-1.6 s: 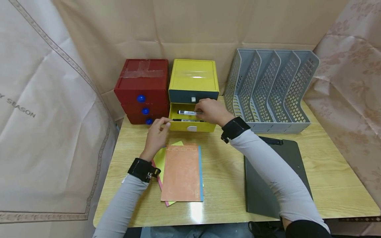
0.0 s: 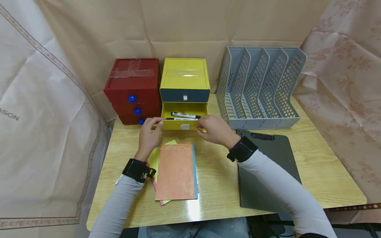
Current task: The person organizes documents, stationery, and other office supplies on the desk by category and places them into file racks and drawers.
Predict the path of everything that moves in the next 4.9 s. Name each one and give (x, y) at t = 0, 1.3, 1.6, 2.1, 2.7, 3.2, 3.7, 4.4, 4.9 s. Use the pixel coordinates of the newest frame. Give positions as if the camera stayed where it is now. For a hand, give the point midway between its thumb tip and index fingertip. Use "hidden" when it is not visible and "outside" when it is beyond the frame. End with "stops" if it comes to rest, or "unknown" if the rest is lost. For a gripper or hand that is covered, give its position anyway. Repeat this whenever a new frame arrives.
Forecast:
yellow drawer with white handle: (185, 119) (185, 119) (185, 118) (185, 116) (185, 114) (186, 111) (185, 107) stops
left hand: (165, 121) (163, 120) (163, 119) (164, 114) (164, 109) (166, 108) (169, 110) (147, 136) (134, 157)
right hand: (198, 130) (209, 122) (209, 120) (209, 116) (208, 111) (208, 105) (207, 106) (192, 131) (184, 139)

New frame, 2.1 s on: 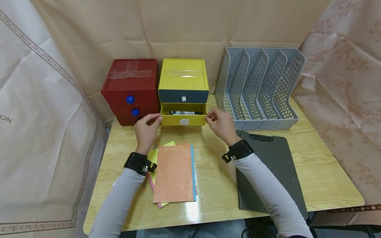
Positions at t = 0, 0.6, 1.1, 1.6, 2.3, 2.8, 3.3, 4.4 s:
yellow drawer with white handle: (184, 117) (184, 115) (184, 112) (184, 108) stops
left hand: (162, 116) (162, 110) (164, 110) (167, 111) (145, 138) (131, 159) (124, 171) (144, 170)
right hand: (208, 118) (206, 112) (207, 106) (205, 107) (191, 132) (183, 140) (187, 132) (185, 125)

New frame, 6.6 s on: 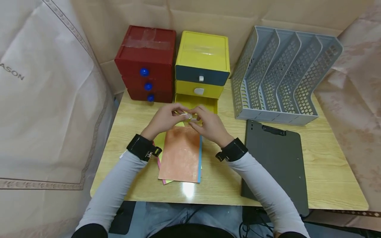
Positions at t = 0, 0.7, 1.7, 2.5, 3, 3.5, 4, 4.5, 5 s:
small white eraser with pale label: (187, 116) (199, 108) (200, 111) stops
small white eraser with green label: (144, 151) (144, 151) (144, 151) (144, 151) (142, 150) (144, 145) (167, 110) (187, 106) (191, 111)
left hand: (189, 115) (198, 109) (185, 110) (155, 134) (142, 151) (143, 145) (167, 112) (187, 104) (188, 108)
right hand: (189, 120) (203, 111) (204, 113) (174, 122) (193, 117) (208, 117) (212, 117) stops

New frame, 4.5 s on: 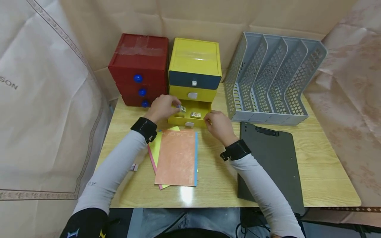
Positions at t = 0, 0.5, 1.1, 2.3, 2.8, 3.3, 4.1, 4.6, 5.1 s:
small white eraser with green label: (182, 109) (186, 114) stops
white eraser with dark blue sleeve: (133, 167) (133, 167) (133, 167) (134, 168) (136, 159) (152, 128) (166, 112) (176, 109) (189, 110)
left hand: (182, 108) (183, 112) (184, 110) (142, 167) (143, 160) (159, 129) (174, 113) (182, 110) (190, 112)

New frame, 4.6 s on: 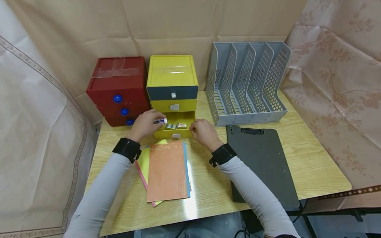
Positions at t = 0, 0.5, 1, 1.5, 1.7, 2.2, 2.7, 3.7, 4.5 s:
white eraser with dark blue sleeve: (160, 121) (173, 121) (176, 121) (175, 122) stops
left hand: (166, 122) (175, 123) (177, 122) (175, 122) (175, 122) (164, 126) (139, 144) (112, 185) (112, 184)

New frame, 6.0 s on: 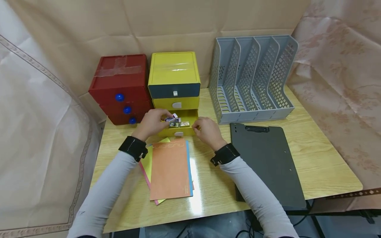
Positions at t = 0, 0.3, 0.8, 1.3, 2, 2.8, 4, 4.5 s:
yellow drawer with white handle: (178, 126) (178, 126) (178, 126) (178, 126) (178, 126) (178, 125) (177, 118) (178, 116)
white eraser with dark blue sleeve: (171, 119) (183, 119) (190, 119) (191, 121) (190, 123) (190, 123) hidden hidden
left hand: (172, 121) (183, 120) (188, 120) (187, 121) (178, 122) (156, 134) (157, 119) (158, 119)
right hand: (194, 128) (195, 128) (194, 129) (194, 128) (194, 128) (194, 128) (198, 114) (198, 109)

